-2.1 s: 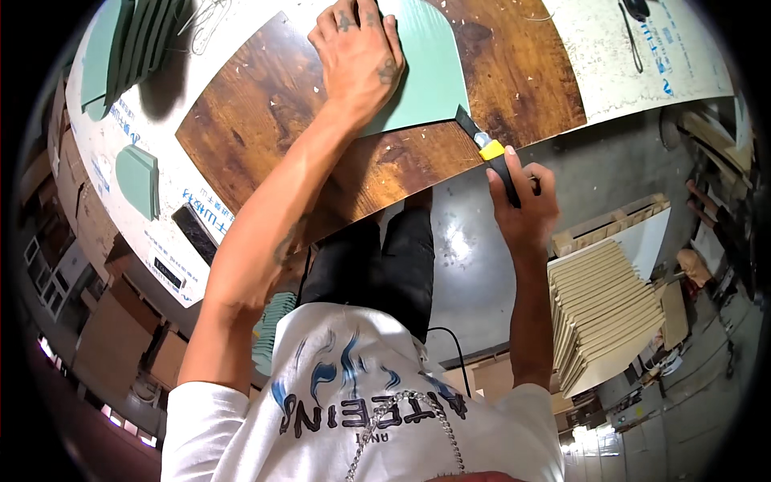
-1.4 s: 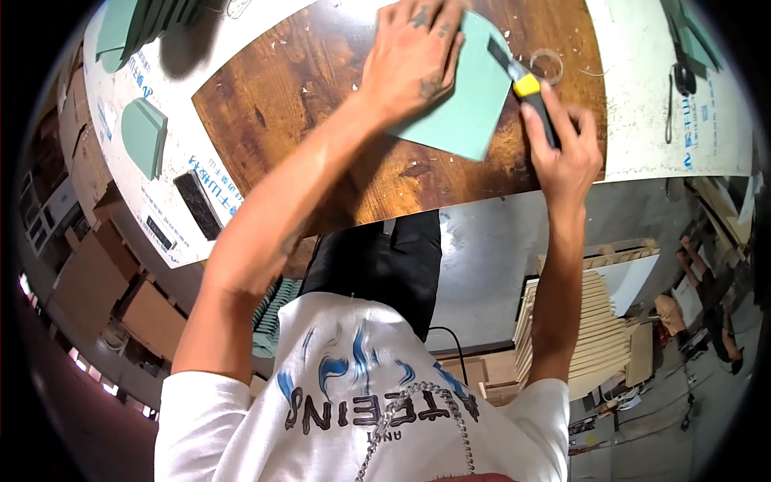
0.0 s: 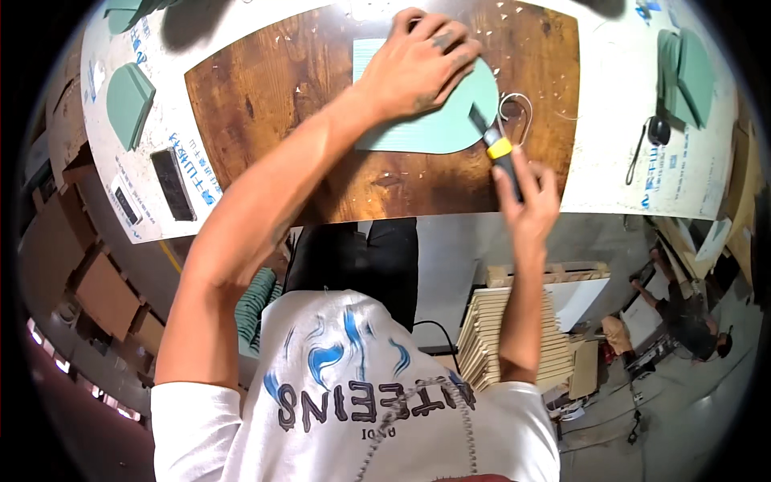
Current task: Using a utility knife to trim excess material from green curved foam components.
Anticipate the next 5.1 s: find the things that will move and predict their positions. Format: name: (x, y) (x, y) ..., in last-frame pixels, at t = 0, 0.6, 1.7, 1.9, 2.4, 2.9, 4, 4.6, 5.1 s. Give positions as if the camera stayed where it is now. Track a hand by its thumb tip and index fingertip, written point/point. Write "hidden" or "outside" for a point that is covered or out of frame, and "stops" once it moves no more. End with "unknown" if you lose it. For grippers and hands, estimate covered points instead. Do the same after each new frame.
yellow and black utility knife: (499, 148) (518, 144) (525, 118) (523, 109) (509, 150) (508, 110) (521, 112) (559, 61) (516, 226)
green arch-shaped panel: (424, 96) (433, 98) (432, 96) (429, 97) (417, 95) (418, 100) (439, 105) (443, 103) (478, 170)
left hand: (466, 67)/(473, 44) (424, 71)/(422, 36) (429, 69)/(427, 33) (428, 66)/(428, 36) (435, 57)/(390, 27) (430, 62)/(389, 37) (433, 70)/(420, 42) (447, 71)/(438, 39) (457, 169)/(451, 124)
right hand: (501, 170)/(519, 147) (518, 164)/(534, 141) (529, 140)/(542, 115) (527, 128)/(538, 105) (513, 168)/(527, 148) (514, 131)/(526, 104) (527, 130)/(536, 100) (542, 82)/(561, 69) (490, 216)/(493, 217)

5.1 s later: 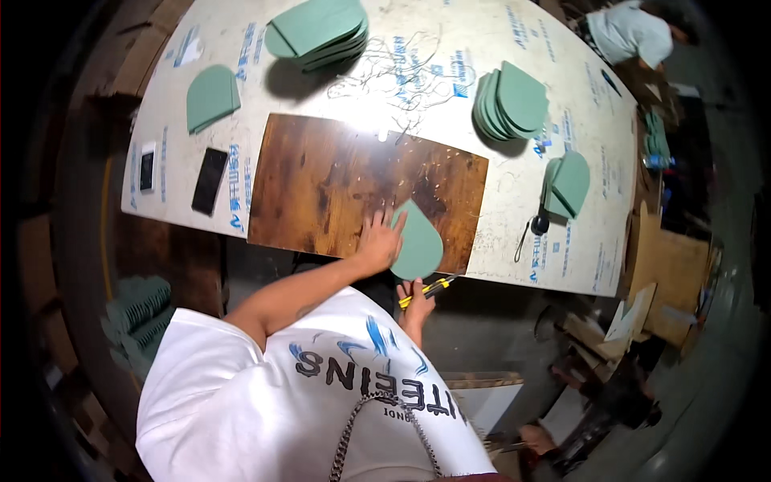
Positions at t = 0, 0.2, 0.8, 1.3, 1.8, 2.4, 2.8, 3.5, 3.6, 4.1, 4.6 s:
yellow and black utility knife: (434, 288) (443, 293) (555, 292) (535, 355) (533, 355) (531, 320) (525, 295) (449, 355) (483, 332) (473, 325) (460, 318)
green arch-shaped panel: (413, 241) (416, 261) (449, 268) (429, 291) (421, 298) (404, 284) (403, 267) (301, 243) (305, 253) (300, 269) (314, 273)
left hand: (401, 239)/(403, 211) (389, 258)/(392, 237) (408, 239)/(426, 222) (315, 271)/(372, 233) (313, 283)/(363, 239) (306, 233)/(354, 200) (299, 231)/(356, 202) (351, 165)/(356, 197) (367, 158)/(360, 203) (372, 152)/(348, 218) (372, 180)/(386, 239)
right hand: (416, 280)/(418, 283) (426, 282)/(433, 283) (521, 288)/(518, 264) (487, 348)/(488, 312) (484, 352)/(490, 299) (488, 334)/(484, 267) (484, 310)/(476, 264) (391, 342)/(397, 292) (421, 318)/(425, 287) (422, 334)/(404, 302) (401, 333)/(403, 297)

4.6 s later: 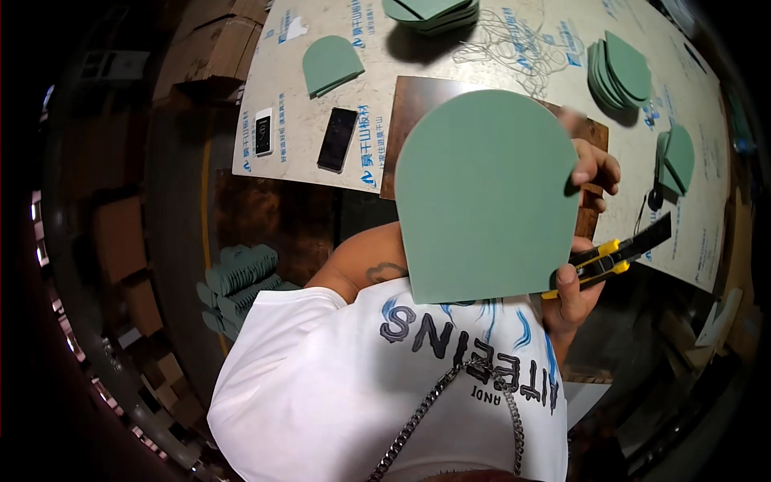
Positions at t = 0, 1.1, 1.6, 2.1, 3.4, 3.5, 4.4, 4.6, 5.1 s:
yellow and black utility knife: (613, 257) (621, 225) (632, 250) (639, 264) (661, 251) (660, 259) (649, 294) (646, 298) (636, 301)
green arch-shaped panel: (485, 199) (464, 177) (559, 146) (557, 152) (544, 149) (530, 180) (523, 228) (524, 233) (515, 245)
left hand: (546, 107)/(570, 153) (497, 92)/(558, 114) (462, 108)/(513, 89) (502, 159)/(512, 95) (459, 136)/(479, 107) (456, 141)/(478, 113) (440, 182)/(457, 135) (447, 186)/(463, 139) (450, 195)/(464, 154)
right hand: (562, 269)/(558, 238) (574, 247)/(562, 213) (588, 255)/(595, 222) (596, 273)/(606, 233) (640, 249)/(638, 214) (637, 266)/(638, 217) (600, 277)/(612, 241) (600, 278)/(614, 245) (592, 282)/(605, 253)

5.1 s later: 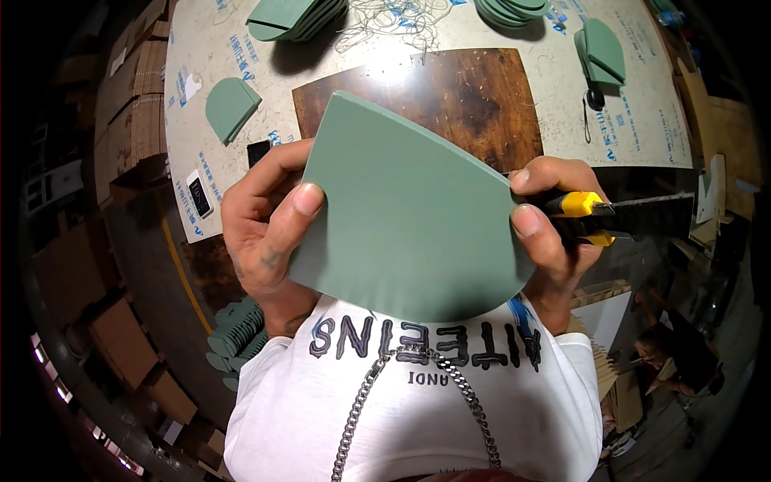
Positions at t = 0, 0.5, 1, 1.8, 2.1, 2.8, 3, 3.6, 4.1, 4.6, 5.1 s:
yellow and black utility knife: (585, 217) (582, 199) (567, 164) (566, 12) (555, 75) (536, 221) (501, 251) (481, 271) (476, 279) (460, 208) (487, 191)
green arch-shaped panel: (407, 213) (413, 219) (438, 190) outside outside stops
green arch-shaped panel: hidden hidden hidden hidden hidden hidden hidden hidden (320, 7) (445, 128) (460, 136)
green arch-shaped panel: (284, 10) (284, 10) (284, 10) (284, 10) (284, 10) (299, 1) outside (298, 1) outside (393, 132) (377, 125)
left hand: (310, 196)/(327, 145) (317, 195)/(337, 149) (352, 128)/(374, 116) (330, 157)/(344, 154) (345, 114)/(356, 114) (304, 10)/(276, 2) (304, 6)/(280, 6) (315, 20)/outside (306, 7)/(300, 2) (428, 135)/(408, 100) (466, 96)/(449, 97)
right hand: (518, 216)/(523, 176) (526, 219)/(516, 162) (535, 181)/(513, 153) (556, 7)/(550, 14) (546, 69)/(539, 76) (526, 211)/(523, 209) (495, 240)/(491, 237) (473, 258)/(471, 258) (472, 266)/(469, 266) (447, 199)/(450, 195) (474, 181)/(473, 182)

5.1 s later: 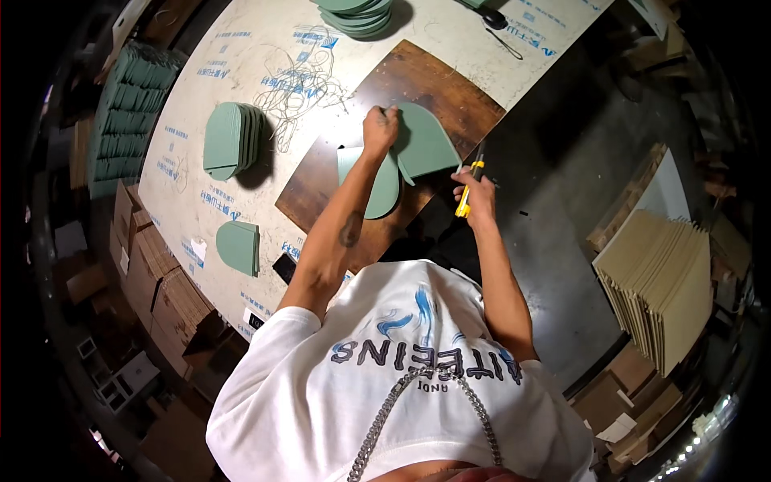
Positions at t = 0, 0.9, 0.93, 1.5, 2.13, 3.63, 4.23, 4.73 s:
yellow and black utility knife: (477, 169) (490, 195) (490, 195) (489, 201) (494, 179) (557, 308) (534, 211) (484, 203)
green arch-shaped panel: (422, 143) (454, 145) (454, 145) (454, 145) (450, 148) (429, 214) (442, 115) (445, 153)
left hand: (401, 109)/(390, 120) (464, 132)/(455, 112) (464, 132)/(455, 112) (463, 132)/(453, 113) (461, 133)/(445, 119) (371, 197)/(376, 135) (436, 135)/(455, 120) (456, 152)/(450, 119)
right hand: (461, 170)/(461, 170) (486, 202)/(494, 206) (486, 203)/(494, 207) (483, 211)/(492, 210) (477, 179)/(483, 170) (484, 290)/(523, 270) (517, 203)/(519, 204) (476, 214)/(486, 202)

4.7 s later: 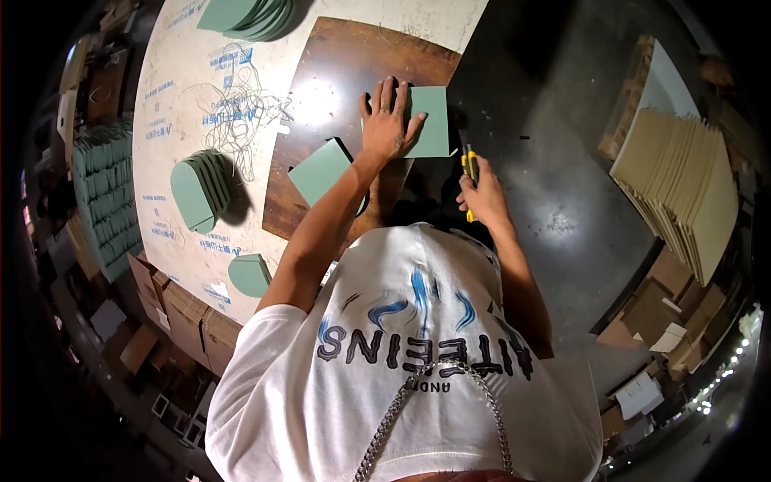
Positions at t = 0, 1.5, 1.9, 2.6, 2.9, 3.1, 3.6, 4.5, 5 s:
yellow and black utility knife: (470, 160) (475, 155) (459, 152) (439, 125) (419, 161) (424, 163) (445, 179) (445, 202) (445, 188)
green arch-shaped panel: (408, 123) (395, 128) (398, 128) (356, 93) stops
green arch-shaped panel: (325, 177) (325, 177) (325, 177) (349, 167) (373, 173) (361, 161) (369, 172) (381, 181) (378, 180)
left hand: (422, 116)/(402, 83) (409, 113)/(384, 93) (406, 109)/(384, 89) (353, 160)/(301, 150) (361, 170)/(346, 159) (364, 188)/(356, 161) (374, 152)/(346, 140) (394, 158)/(367, 142) (389, 157)/(365, 145)
right hand: (464, 176)/(473, 158) (453, 162)/(456, 152) (444, 158)/(449, 152) (419, 137)/(423, 132) (402, 176)/(404, 170) (410, 172)/(412, 168) (443, 192)/(451, 186) (442, 219)/(453, 213) (427, 195)/(430, 183)

